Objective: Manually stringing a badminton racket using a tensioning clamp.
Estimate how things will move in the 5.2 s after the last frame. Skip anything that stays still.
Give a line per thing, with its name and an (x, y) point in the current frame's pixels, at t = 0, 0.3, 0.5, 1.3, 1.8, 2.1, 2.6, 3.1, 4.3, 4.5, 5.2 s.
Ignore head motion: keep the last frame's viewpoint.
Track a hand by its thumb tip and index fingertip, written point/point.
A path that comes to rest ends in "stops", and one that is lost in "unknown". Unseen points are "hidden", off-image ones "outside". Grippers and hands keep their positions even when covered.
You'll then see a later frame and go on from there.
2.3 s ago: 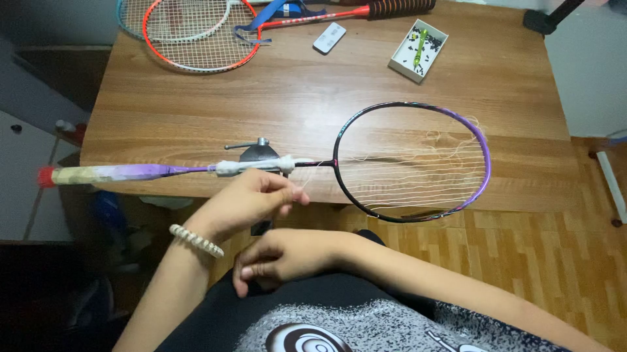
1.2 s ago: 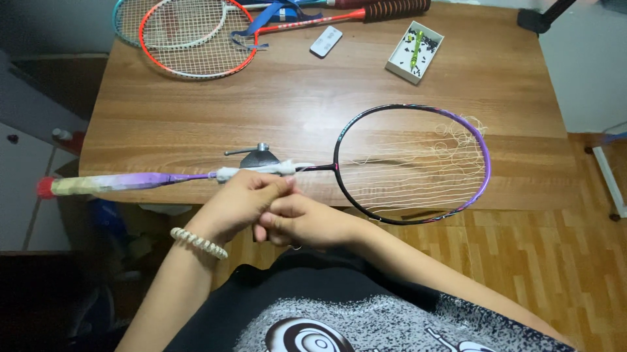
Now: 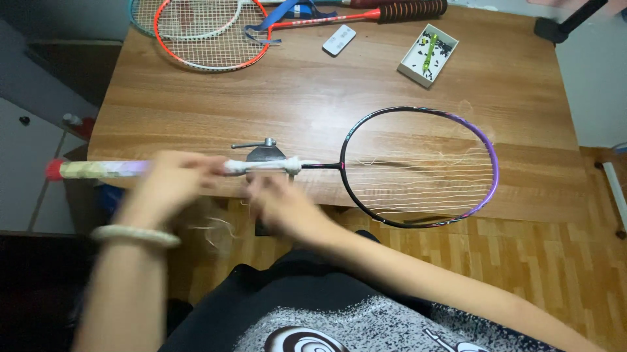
thin white racket string: (245, 186) (235, 199) (267, 186) (221, 213) (218, 215) (232, 203) (213, 223) (242, 199) (308, 177) (319, 173) (271, 198)
left hand: (213, 167)/(222, 170) (132, 191)/(120, 207) (260, 163)/(263, 184) (90, 203)/(74, 213) (121, 265)/(116, 281) (132, 169)/(147, 195) (196, 176)/(212, 160) (211, 174)/(195, 171) (311, 138)/(313, 137) (324, 141)/(327, 146) unknown
right hand: (255, 178)/(250, 189) (313, 141)/(315, 153) (221, 237)/(220, 256) (303, 144)/(286, 162) (308, 158)/(312, 144) (288, 151)/(291, 158) (241, 213)/(233, 211) (231, 223)/(228, 242) (306, 187)/(315, 188) (305, 199)/(307, 191) (302, 193)/(304, 192)

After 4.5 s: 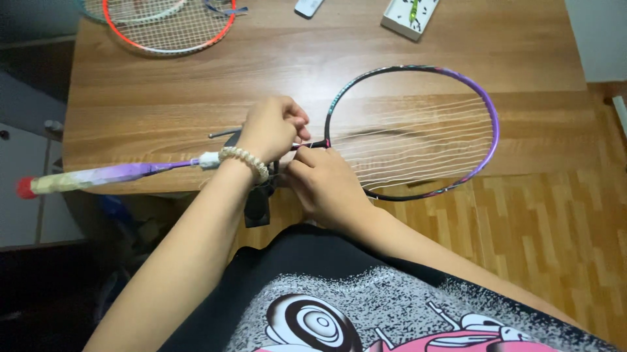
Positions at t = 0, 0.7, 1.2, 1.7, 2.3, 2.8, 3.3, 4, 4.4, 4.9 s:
thin white racket string: (299, 152) (251, 186) (254, 173) (307, 144) (308, 144) (308, 147) (315, 141) (314, 163) (334, 145) (336, 138)
right hand: (286, 181)/(288, 172) (282, 176)/(284, 174) (287, 177)/(278, 178) (286, 184)/(283, 182) (289, 186)/(279, 183) (291, 187)/(278, 185) (294, 187)/(282, 186) (321, 210)/(299, 182) (487, 110)/(484, 89) (491, 104)/(478, 92)

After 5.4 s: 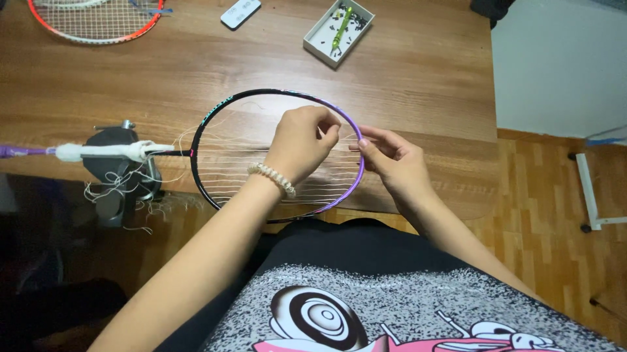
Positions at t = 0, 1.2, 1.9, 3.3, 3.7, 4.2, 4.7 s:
thin white racket string: (186, 152) (188, 149) (190, 149) (188, 148) (286, 141) (360, 139) (330, 147)
left hand: (338, 126)/(336, 125) (347, 130)/(343, 132) (346, 130)/(342, 129) (352, 130)/(336, 122) (396, 133)/(385, 140) (458, 224)/(468, 234) (380, 117)/(398, 118)
right hand: (361, 143)/(357, 130) (361, 143)/(356, 130) (359, 144)/(353, 131) (365, 119)/(357, 122) (495, 135)/(493, 130) (475, 165)/(468, 170) (565, 159)/(565, 160)

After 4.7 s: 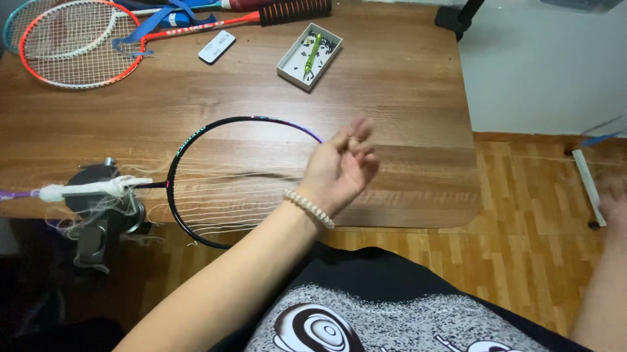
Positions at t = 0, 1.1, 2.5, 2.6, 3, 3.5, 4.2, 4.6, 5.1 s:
thin white racket string: (313, 161) (343, 160) (357, 158) (355, 165) (313, 156) (350, 164) (365, 171) (341, 154) (338, 152)
left hand: (351, 129)/(371, 128) (419, 265)/(437, 272) (448, 240)/(472, 243) (466, 275)/(476, 284) (353, 136)/(370, 129) (429, 240)/(428, 258) (350, 145)/(368, 142) (355, 160)/(368, 169) (358, 170)/(363, 177)
right hand: (547, 151)/(547, 152) (402, 165)/(393, 175) (461, 170)/(452, 171) (416, 166)/(410, 176) (557, 160)/(563, 149) (397, 165)/(392, 174) (434, 140)/(422, 156) (365, 139)/(359, 158) (353, 133)/(345, 147)

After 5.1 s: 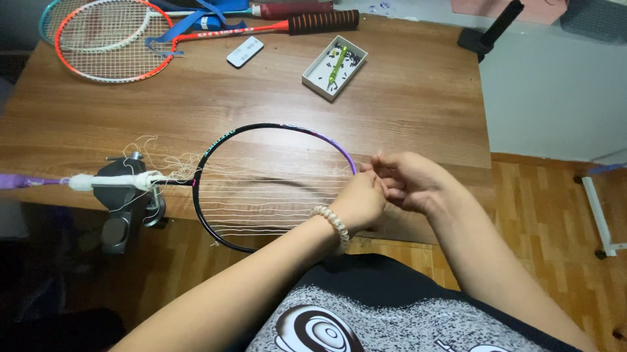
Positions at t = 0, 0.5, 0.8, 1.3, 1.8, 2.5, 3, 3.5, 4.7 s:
thin white racket string: (362, 168) (400, 180) (388, 184) (421, 172) (441, 187) (450, 208) (419, 218) (463, 209) (371, 180)
left hand: (380, 187)/(385, 195) (386, 155)/(403, 156) (471, 265)/(473, 277) (370, 147)/(396, 154) (428, 226)/(428, 234) (426, 206)/(436, 217) (478, 291)/(478, 304) (375, 162)/(388, 164) (143, 207)/(136, 216)
right hand: (380, 151)/(371, 164) (552, 186)/(537, 184) (445, 189)/(440, 194) (609, 170)/(603, 163) (509, 163)/(509, 161) (536, 160)/(531, 153) (428, 174)/(421, 182) (500, 166)/(492, 164) (383, 166)/(379, 182)

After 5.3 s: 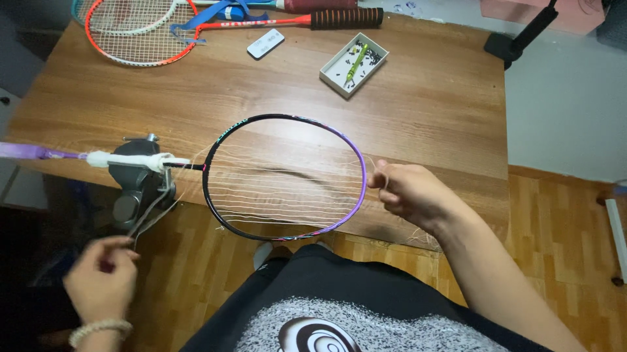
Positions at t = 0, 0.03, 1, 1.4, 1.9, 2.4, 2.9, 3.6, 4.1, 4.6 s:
thin white racket string: (370, 168) (371, 168) (458, 195) (409, 193) (379, 199) (359, 184) (357, 184) (355, 181) (347, 196) (345, 193)
left hand: (124, 250)/(130, 242) (132, 255)/(138, 245) (389, 155)/(392, 174) (420, 202)/(433, 212) (379, 257)/(398, 257) (372, 243)/(394, 250) (368, 250)/(388, 256) (367, 245)/(389, 252) (338, 127)/(321, 145) (332, 136)/(326, 147)

